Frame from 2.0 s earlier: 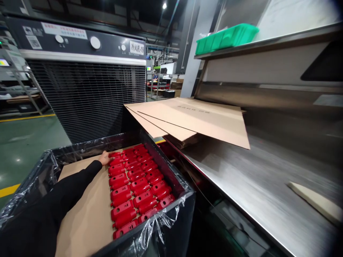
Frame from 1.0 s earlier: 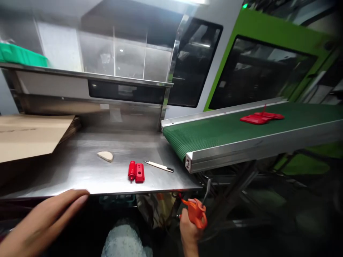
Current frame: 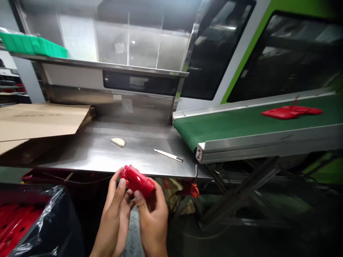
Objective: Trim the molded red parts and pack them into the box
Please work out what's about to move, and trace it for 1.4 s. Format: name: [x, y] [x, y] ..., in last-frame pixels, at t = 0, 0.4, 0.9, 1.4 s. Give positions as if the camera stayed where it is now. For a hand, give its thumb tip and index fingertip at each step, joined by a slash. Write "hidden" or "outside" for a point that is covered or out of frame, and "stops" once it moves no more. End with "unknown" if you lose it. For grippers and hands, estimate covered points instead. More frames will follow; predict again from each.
red molded plastic part: [138, 181] [113, 193] [109, 206] [110, 229]
slim utility knife: [169, 155] [165, 153] [146, 209] [124, 236]
left hand: [125, 176]/[121, 167] [106, 175]/[115, 168] [106, 181]/[118, 178] [107, 197]/[115, 188]
right hand: [137, 195]/[141, 181] [158, 153]/[161, 149] [134, 213]/[128, 197] outside/[114, 233]

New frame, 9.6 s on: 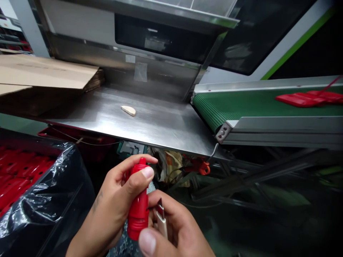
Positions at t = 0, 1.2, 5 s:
red molded plastic part: [139, 200] [137, 182] [103, 190]
slim utility knife: hidden [180, 138] [164, 113]
beige half-round pad: [129, 111] [129, 111] [155, 159]
left hand: [154, 165]/[155, 160] [133, 154]/[137, 152] [79, 156]/[126, 155]

